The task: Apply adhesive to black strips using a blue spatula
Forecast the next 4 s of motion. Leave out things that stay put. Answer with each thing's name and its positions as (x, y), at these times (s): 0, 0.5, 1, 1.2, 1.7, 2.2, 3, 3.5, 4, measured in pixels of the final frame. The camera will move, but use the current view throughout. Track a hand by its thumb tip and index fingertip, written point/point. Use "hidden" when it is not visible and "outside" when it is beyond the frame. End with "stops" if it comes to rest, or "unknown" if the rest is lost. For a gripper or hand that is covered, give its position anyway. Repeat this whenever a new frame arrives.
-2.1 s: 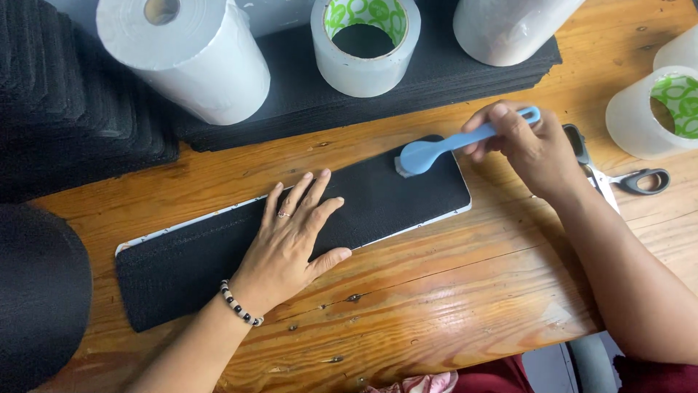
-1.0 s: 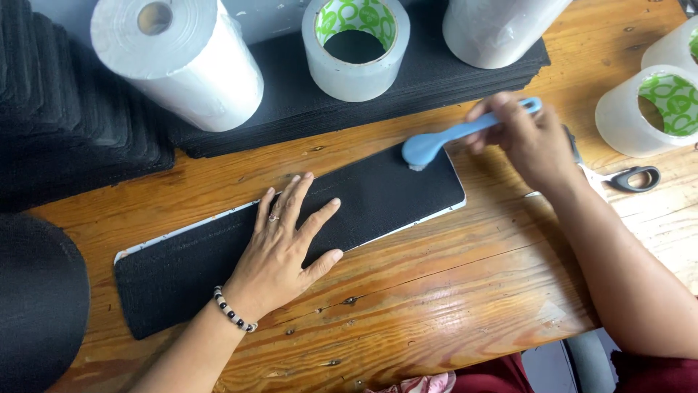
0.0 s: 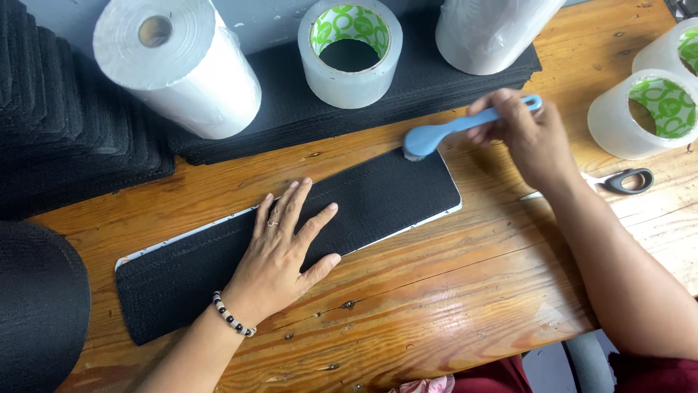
light blue long-handled brush: (461, 123) (469, 129) (464, 150) (439, 179) (454, 191) (433, 205) (437, 161) (434, 147) (427, 144)
right hand: (499, 91)/(470, 113) (505, 96)/(479, 119) (488, 112)/(469, 138) (457, 144)/(439, 171) (463, 154)/(454, 182) (441, 168)/(433, 198) (461, 128)/(441, 152) (464, 120)/(439, 137) (459, 127)/(435, 138)

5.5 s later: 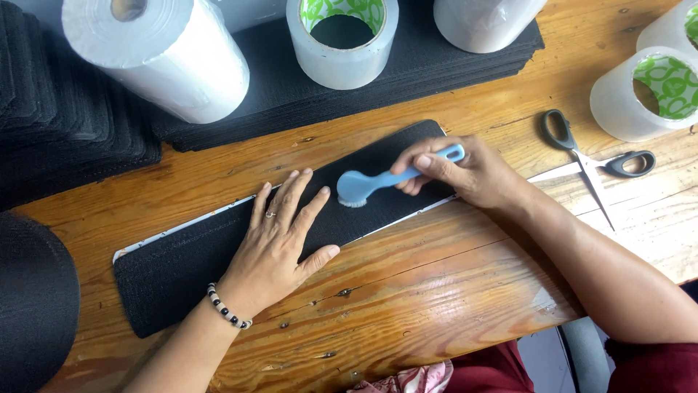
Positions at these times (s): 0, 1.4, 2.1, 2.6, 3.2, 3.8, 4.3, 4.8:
light blue long-handled brush: (393, 178) (394, 197) (392, 203) (423, 217) (393, 196) (392, 190) (439, 161) (430, 161)
right hand: (418, 161)/(396, 173) (411, 170)/(395, 194) (404, 168)/(391, 198) (417, 181)/(417, 213) (405, 160)/(396, 188) (405, 156)/(397, 182) (467, 117)/(449, 149) (448, 128)/(437, 149)

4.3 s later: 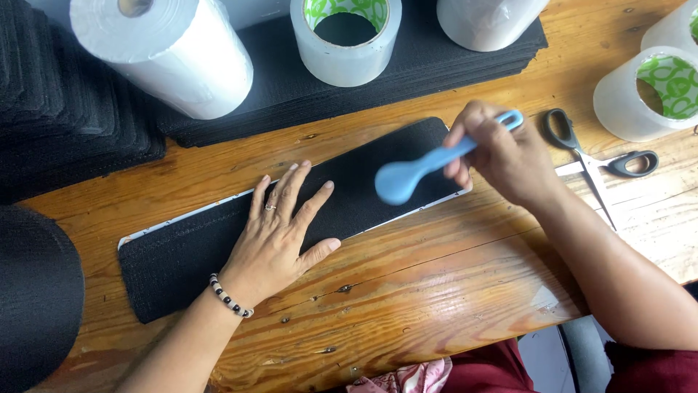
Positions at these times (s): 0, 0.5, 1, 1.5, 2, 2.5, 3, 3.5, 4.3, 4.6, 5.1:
light blue long-handled brush: (441, 158) (431, 158) (405, 146) (429, 127) (426, 130) (424, 138) (392, 206) (428, 158) (395, 201) (409, 178) (401, 194)
right hand: (468, 114)/(450, 146) (449, 126)/(438, 146) (429, 122)/(406, 136) (456, 99)/(431, 117) (451, 104)/(426, 122) (448, 107)/(423, 129) (402, 189)/(389, 207) (449, 128)/(429, 153) (410, 185)/(393, 200) (427, 158)/(409, 177) (413, 173)/(397, 192)

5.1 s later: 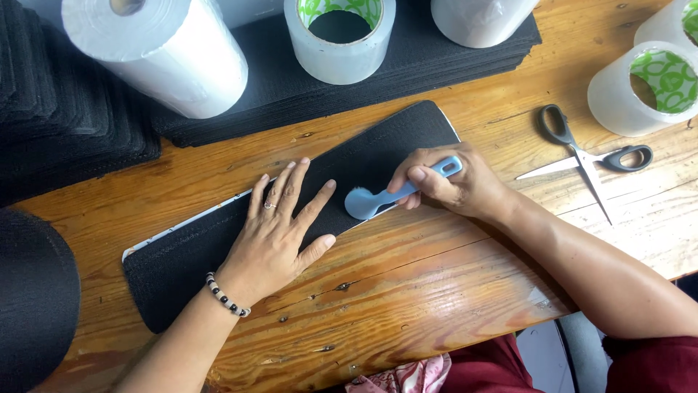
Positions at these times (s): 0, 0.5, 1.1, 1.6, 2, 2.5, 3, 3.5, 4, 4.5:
light blue long-handled brush: (398, 191) (404, 158) (409, 163) (422, 153) (384, 195) (387, 164) (386, 154) (393, 183) (382, 199) (414, 194)
right hand: (410, 170)/(394, 190) (424, 138)/(402, 157) (429, 134)/(407, 154) (443, 115)/(421, 144) (395, 172)/(381, 194) (405, 158)/(385, 162) (406, 144)/(384, 149) (410, 155)/(392, 174) (398, 184)/(378, 194) (422, 164)/(408, 189)

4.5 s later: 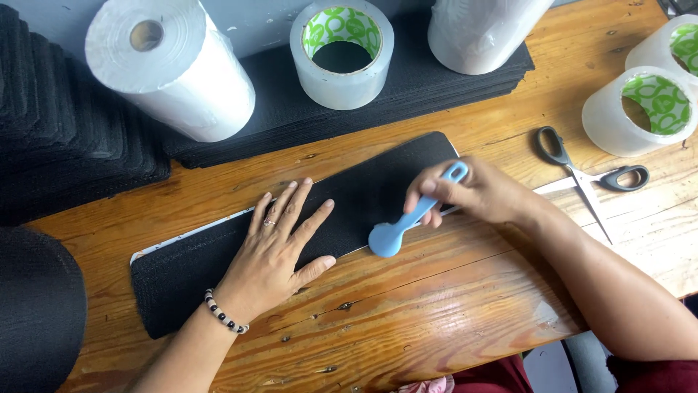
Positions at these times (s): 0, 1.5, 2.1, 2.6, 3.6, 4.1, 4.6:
light blue long-handled brush: (414, 214) (382, 180) (411, 155) (425, 148) (441, 168) (437, 181) (438, 187)
black strip with white edge: (301, 234) (318, 224) (322, 223) (331, 217) (337, 215) stops
right hand: (422, 185)/(409, 209) (403, 169)/(382, 170) (433, 129)/(413, 144) (452, 118)/(432, 139) (459, 132)/(442, 161) (451, 149)/(437, 174) (451, 154)/(439, 179)

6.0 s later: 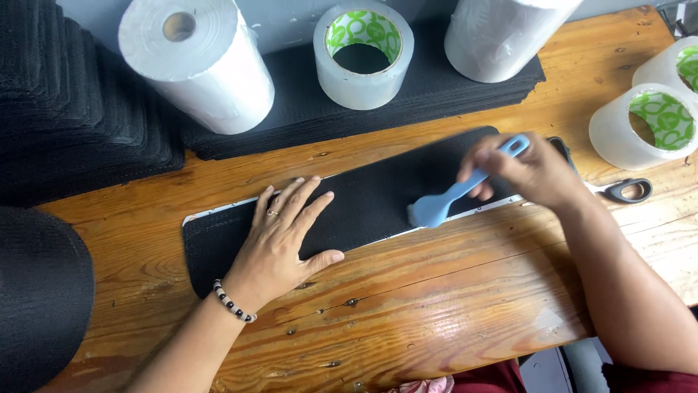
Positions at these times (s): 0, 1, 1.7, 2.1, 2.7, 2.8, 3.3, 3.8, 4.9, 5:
light blue long-handled brush: (462, 187) (451, 166) (400, 173) (408, 166) (403, 183) (427, 170) (428, 179) (444, 174) (465, 187) (451, 189)
black strip with white edge: (350, 207) (356, 206) (356, 206) (357, 206) (360, 205) (360, 205) (363, 202) (368, 201) stops
right hand: (475, 155)/(463, 179) (472, 137)/(452, 157) (422, 164)/(400, 165) (430, 156)/(406, 160) (425, 166)/(401, 178) (452, 146)/(438, 163) (449, 151)/(430, 171) (463, 145)/(447, 165) (476, 151)/(465, 179) (462, 157)/(449, 181)

